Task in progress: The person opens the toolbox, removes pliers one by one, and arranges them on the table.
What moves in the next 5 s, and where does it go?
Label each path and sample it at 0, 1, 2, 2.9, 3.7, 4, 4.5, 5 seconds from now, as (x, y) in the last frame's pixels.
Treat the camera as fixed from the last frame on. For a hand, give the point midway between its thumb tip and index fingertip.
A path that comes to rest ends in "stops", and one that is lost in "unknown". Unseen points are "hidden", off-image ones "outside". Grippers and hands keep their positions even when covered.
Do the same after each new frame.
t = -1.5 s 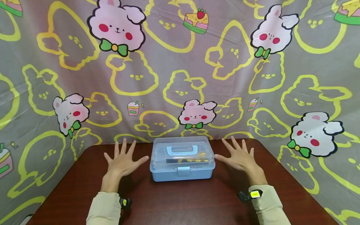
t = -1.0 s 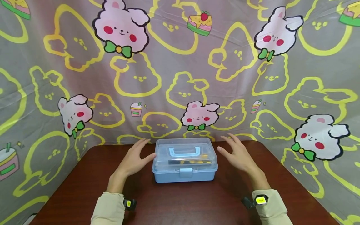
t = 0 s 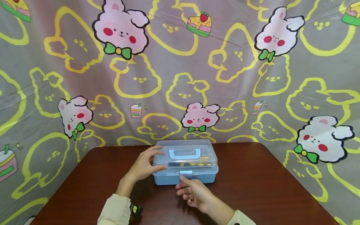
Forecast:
left hand: (166, 160) (165, 161) (166, 161) (158, 166) (159, 167) (159, 165) (154, 156) (154, 147)
right hand: (178, 182) (185, 174) (187, 182) (214, 168) (212, 169) (214, 165) (216, 158) (217, 152)

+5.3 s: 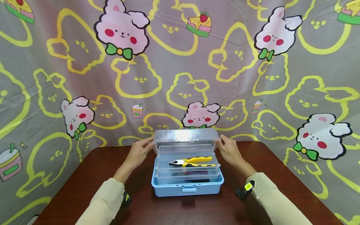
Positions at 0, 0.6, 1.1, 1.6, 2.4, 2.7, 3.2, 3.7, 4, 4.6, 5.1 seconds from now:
yellow and black pliers: (190, 162) (190, 162) (190, 162) (190, 162) (190, 162) (190, 162) (190, 162) (190, 162) (190, 162) (185, 137) (180, 139)
left hand: (155, 140) (156, 135) (157, 142) (159, 148) (160, 151) (153, 145) (154, 149) (160, 167) (161, 171) stops
right hand: (217, 143) (212, 131) (209, 140) (208, 146) (207, 148) (212, 142) (211, 136) (202, 136) (197, 138) (193, 144) (194, 143)

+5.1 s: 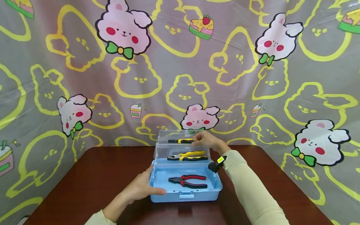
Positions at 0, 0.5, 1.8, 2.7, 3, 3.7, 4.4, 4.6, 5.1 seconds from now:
yellow and black pliers: (185, 141) (185, 139) (206, 135) (232, 141) (238, 145) (245, 155) (246, 158) stops
right hand: (193, 146) (191, 144) (212, 140) (237, 147) (244, 151) (251, 161) (251, 164) (251, 164) (249, 156)

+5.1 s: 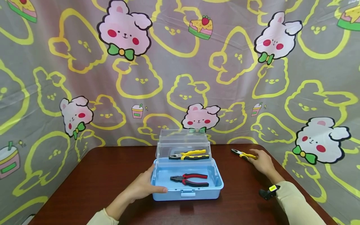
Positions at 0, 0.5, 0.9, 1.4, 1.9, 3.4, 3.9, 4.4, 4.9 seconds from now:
right hand: (249, 155) (243, 150) (231, 148) (217, 147) (206, 148) (190, 157) (190, 156) (192, 154) (194, 154)

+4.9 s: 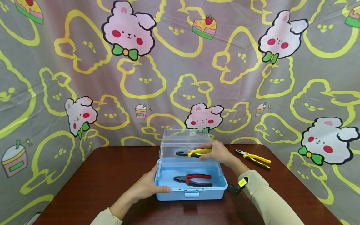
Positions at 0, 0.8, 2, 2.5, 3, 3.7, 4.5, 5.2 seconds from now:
yellow and black pliers: (195, 153) (206, 151) (233, 152) (244, 152) (248, 157) (251, 165) (251, 167) (253, 169)
right hand: (198, 154) (210, 151) (236, 154) (247, 154) (251, 159) (255, 166) (254, 170) (253, 162)

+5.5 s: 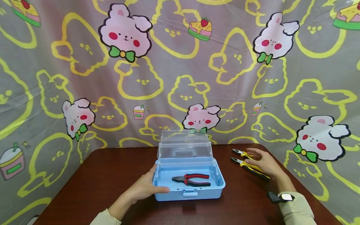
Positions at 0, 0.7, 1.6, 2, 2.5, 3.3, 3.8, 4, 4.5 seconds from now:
right hand: (246, 156) (237, 148) (213, 155) (201, 163) (195, 171) (189, 179) (191, 182) stops

